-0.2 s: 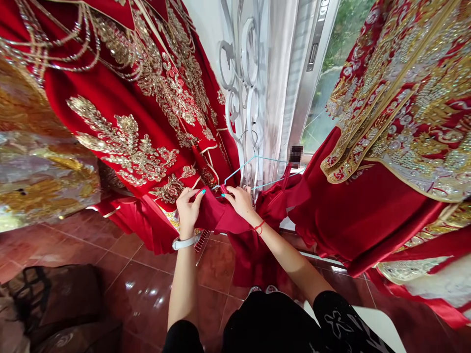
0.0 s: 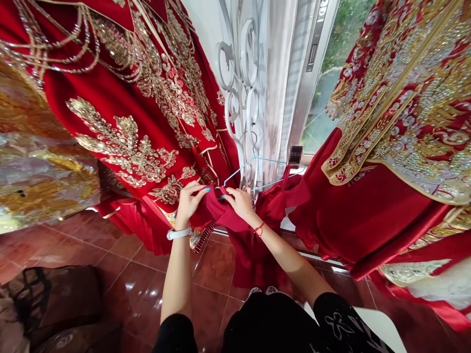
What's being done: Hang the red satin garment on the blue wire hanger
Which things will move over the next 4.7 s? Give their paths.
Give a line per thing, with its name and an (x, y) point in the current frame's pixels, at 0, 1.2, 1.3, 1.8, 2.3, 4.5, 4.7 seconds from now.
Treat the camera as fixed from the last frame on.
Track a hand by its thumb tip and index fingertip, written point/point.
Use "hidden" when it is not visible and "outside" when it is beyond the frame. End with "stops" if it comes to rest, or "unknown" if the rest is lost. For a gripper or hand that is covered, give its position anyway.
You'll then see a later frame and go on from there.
red satin dress: (252, 237) (259, 228) (259, 227) (261, 225) (264, 230) (256, 229) (254, 227)
left hand: (209, 187)/(211, 190) (230, 189)/(224, 176) (229, 189)/(226, 176) (223, 188)/(226, 175) (281, 191)/(283, 180) (230, 219)/(219, 205) (223, 183)/(209, 172)
right hand: (224, 194)/(223, 193) (298, 177)/(300, 171) (299, 178)/(298, 173) (309, 168)/(302, 156) (304, 169)/(297, 163) (295, 204)/(301, 196) (279, 176)/(290, 165)

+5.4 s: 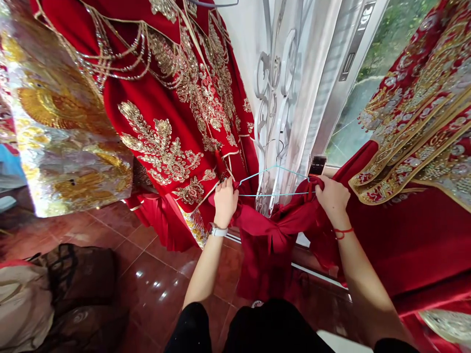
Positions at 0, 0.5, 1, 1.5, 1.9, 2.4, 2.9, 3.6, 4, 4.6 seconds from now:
red satin dress: (269, 240) (269, 244) (270, 239) (269, 251) (272, 258) (275, 261) (275, 257) (265, 260) (265, 255) (267, 254)
light blue wire hanger: (274, 181) (276, 183) (272, 184) (271, 183) (271, 183) (271, 183) (271, 183) (269, 184) (279, 185) (282, 189)
left hand: (235, 190)/(232, 178) (232, 189)/(231, 181) (212, 190)/(218, 185) (222, 214)/(224, 210) (235, 218)/(239, 217) (232, 220)/(235, 220) (227, 221)/(229, 228) (224, 220)/(223, 210) (219, 213)/(217, 206) (240, 198)/(241, 197)
right hand: (316, 186)/(314, 179) (314, 187)/(314, 182) (321, 184)/(315, 178) (320, 202)/(310, 195) (324, 209)/(320, 207) (322, 212)/(315, 209) (323, 211)/(325, 222) (281, 190)/(280, 194) (288, 195)/(287, 194) (289, 200)/(288, 195)

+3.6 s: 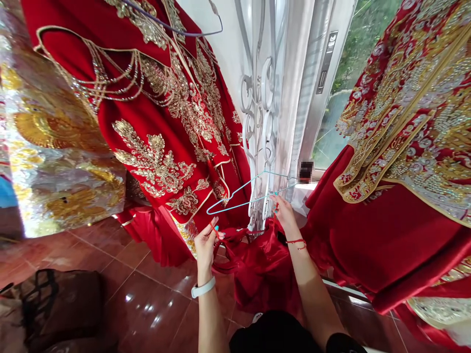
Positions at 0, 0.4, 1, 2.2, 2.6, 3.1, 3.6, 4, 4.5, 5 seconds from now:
red satin dress: (261, 265) (261, 259) (262, 258) (275, 256) (276, 250) (277, 248) (276, 246) (266, 252) (265, 264) (265, 253)
light blue wire hanger: (259, 189) (269, 190) (271, 193) (272, 193) (271, 192) (272, 189) (273, 186) (269, 190) stops
left hand: (219, 227)/(217, 218) (214, 221)/(212, 215) (233, 205)/(234, 204) (238, 202)/(237, 205) (237, 202)/(237, 205) (238, 201)/(238, 202) (240, 223)/(223, 208) (229, 248)/(237, 234) (208, 263)/(214, 242) (214, 228)/(218, 222)
right hand: (272, 195)/(272, 198) (280, 199)/(279, 198) (281, 204)/(279, 199) (321, 192)/(320, 191) (311, 190)/(310, 192) (309, 189)/(305, 187) (305, 200)/(302, 190) (283, 236)/(276, 229) (294, 248)/(287, 246) (300, 241)/(300, 240)

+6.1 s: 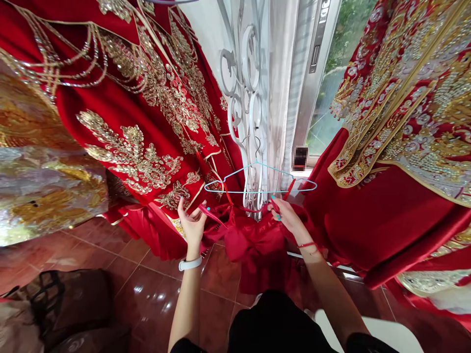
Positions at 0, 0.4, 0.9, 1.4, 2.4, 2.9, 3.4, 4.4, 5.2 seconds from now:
red satin dress: (258, 245) (257, 243) (260, 243) (262, 242) (270, 239) (270, 237) (270, 235) (262, 237) (258, 237)
left hand: (207, 208)/(181, 198) (209, 211)/(174, 195) (228, 196)/(214, 169) (229, 201)/(228, 189) (231, 197)/(227, 193) (231, 197)/(228, 194) (233, 196)/(229, 194) (222, 215)/(218, 205) (206, 205)/(207, 200)
right hand: (271, 197)/(273, 204) (266, 187)/(271, 188) unknown

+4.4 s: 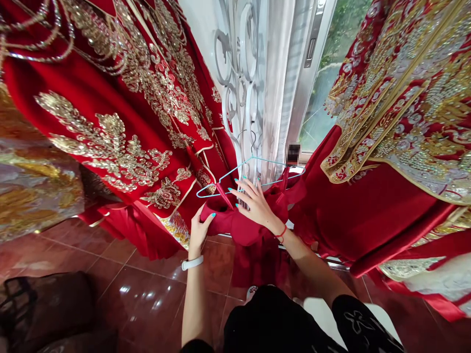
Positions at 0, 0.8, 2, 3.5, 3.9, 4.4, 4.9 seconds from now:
red satin dress: (256, 233) (252, 234) (253, 233) (264, 228) (270, 229) stops
left hand: (215, 213)/(211, 202) (198, 203)/(199, 197) (221, 183)/(224, 183) (285, 190)/(278, 178) (291, 183)/(288, 179) (290, 182)/(287, 180) (287, 183)/(287, 180)
right hand: (241, 201)/(229, 190) (226, 198)/(219, 189) (230, 193)/(220, 191) (304, 174)/(303, 165) (309, 177)/(304, 169) (299, 165)/(292, 160) (288, 173)/(283, 165)

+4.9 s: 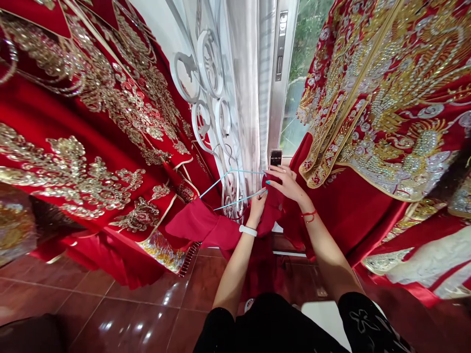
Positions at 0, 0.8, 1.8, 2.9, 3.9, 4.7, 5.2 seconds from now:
red satin dress: (256, 239) (243, 242) (239, 246) (242, 244) (242, 240) (244, 257) (248, 257)
light blue wire hanger: (237, 187) (233, 186) (234, 185) (232, 188) (232, 191) (216, 192) (216, 192)
left hand: (269, 191)/(270, 187) (211, 238)/(208, 229) (208, 210)/(181, 200) (195, 202)/(194, 190) (175, 202)/(178, 194) (195, 237)/(199, 235) (206, 244)/(209, 237)
right hand: (269, 181)/(264, 174) (275, 231)/(275, 217) (267, 194)/(281, 179) (275, 182)/(270, 177) (290, 182)/(284, 176) (280, 204)/(274, 199) (284, 205)/(278, 200)

